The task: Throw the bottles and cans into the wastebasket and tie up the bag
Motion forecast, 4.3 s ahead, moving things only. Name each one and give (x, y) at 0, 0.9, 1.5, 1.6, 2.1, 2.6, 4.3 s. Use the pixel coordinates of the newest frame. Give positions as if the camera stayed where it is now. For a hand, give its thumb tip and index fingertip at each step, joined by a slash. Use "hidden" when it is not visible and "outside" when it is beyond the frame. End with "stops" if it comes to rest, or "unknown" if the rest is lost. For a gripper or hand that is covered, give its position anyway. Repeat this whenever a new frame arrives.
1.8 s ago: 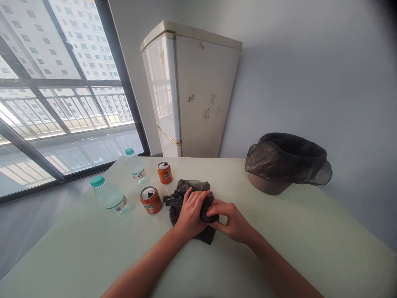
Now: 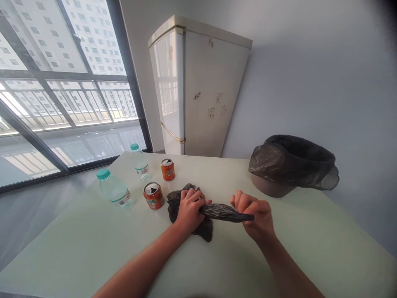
loose black plastic bag: (205, 212) (234, 203) (241, 200) (231, 201) (208, 207) (221, 197) (200, 209)
left hand: (208, 201)/(206, 209) (201, 205)/(207, 205) (209, 205)/(209, 208) (210, 202)/(209, 202) (214, 201)/(212, 199) (213, 204)/(209, 196) (208, 202)/(205, 202)
right hand: (247, 219)/(246, 221) (261, 196)/(252, 208) (262, 178)/(261, 187) (242, 184)/(244, 189) (211, 213)/(209, 202) (233, 187)/(232, 191) (210, 222)/(198, 220)

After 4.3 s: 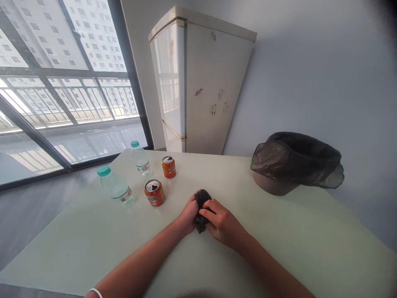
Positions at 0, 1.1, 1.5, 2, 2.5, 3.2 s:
loose black plastic bag: (201, 207) (217, 201) (220, 202) (218, 198) (214, 196) (214, 200)
left hand: (209, 199)/(206, 200) (222, 209)/(217, 210) (219, 205)/(211, 210) (212, 195)/(214, 198) (206, 195)/(208, 193) (213, 200)/(212, 198)
right hand: (211, 219)/(198, 217) (220, 191)/(221, 195) (219, 196)/(219, 196) (223, 195)/(221, 191) (221, 202)/(217, 192) (218, 201)/(214, 199)

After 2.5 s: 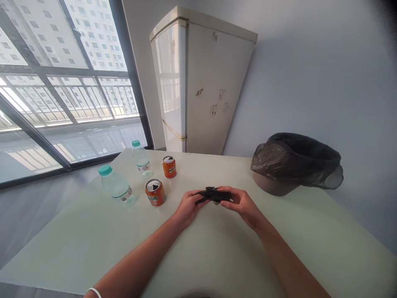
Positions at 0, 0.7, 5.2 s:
loose black plastic bag: (215, 195) (215, 200) (339, 243)
left hand: (207, 195)/(209, 192) (214, 200)/(213, 198) (210, 199)/(202, 206)

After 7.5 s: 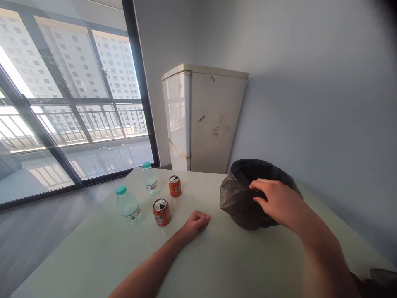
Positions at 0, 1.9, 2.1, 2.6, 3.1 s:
wastebasket lined with black bag: (256, 195) (209, 201) stops
clear plastic bottle with teal cap: (129, 207) (203, 164) (240, 166) (218, 178) (219, 184)
right hand: (259, 195)/(252, 193) (217, 178)/(222, 171) (254, 165)/(262, 161) (223, 169)/(222, 169) (221, 178)/(220, 177)

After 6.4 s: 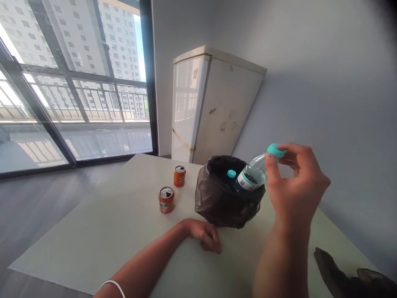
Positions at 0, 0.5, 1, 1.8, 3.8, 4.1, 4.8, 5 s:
clear plastic bottle with teal cap: (257, 171) (248, 176) (247, 179) (244, 182) stops
orange soda can: (166, 199) (166, 199) (166, 199) (166, 199) (164, 202) (190, 180) (231, 180) (231, 182)
right hand: (270, 156)/(276, 149) (257, 163)/(258, 159) (256, 167)/(257, 165) (246, 178)/(246, 181) (174, 195)/(168, 195) (214, 181)/(210, 179) (241, 182)/(236, 177) (239, 184)/(235, 178)

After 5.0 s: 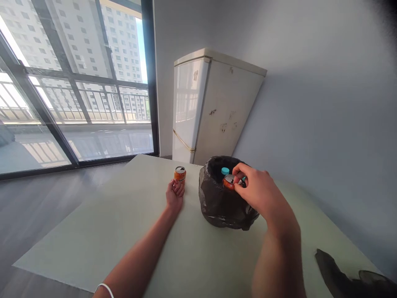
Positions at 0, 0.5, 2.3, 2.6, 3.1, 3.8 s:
orange soda can: (180, 176) (180, 177) (183, 188) (185, 185) (222, 165) (228, 174)
left hand: (176, 179)/(175, 185) (172, 179)/(174, 177) (182, 185)/(186, 188) (181, 183)/(190, 191) (178, 181)/(194, 176) (183, 181)/(197, 176)
right hand: (238, 185)/(235, 179) (232, 184)/(230, 180) (190, 193)/(178, 178) (190, 192)/(180, 174) (223, 173)/(233, 153) (226, 176)/(229, 166)

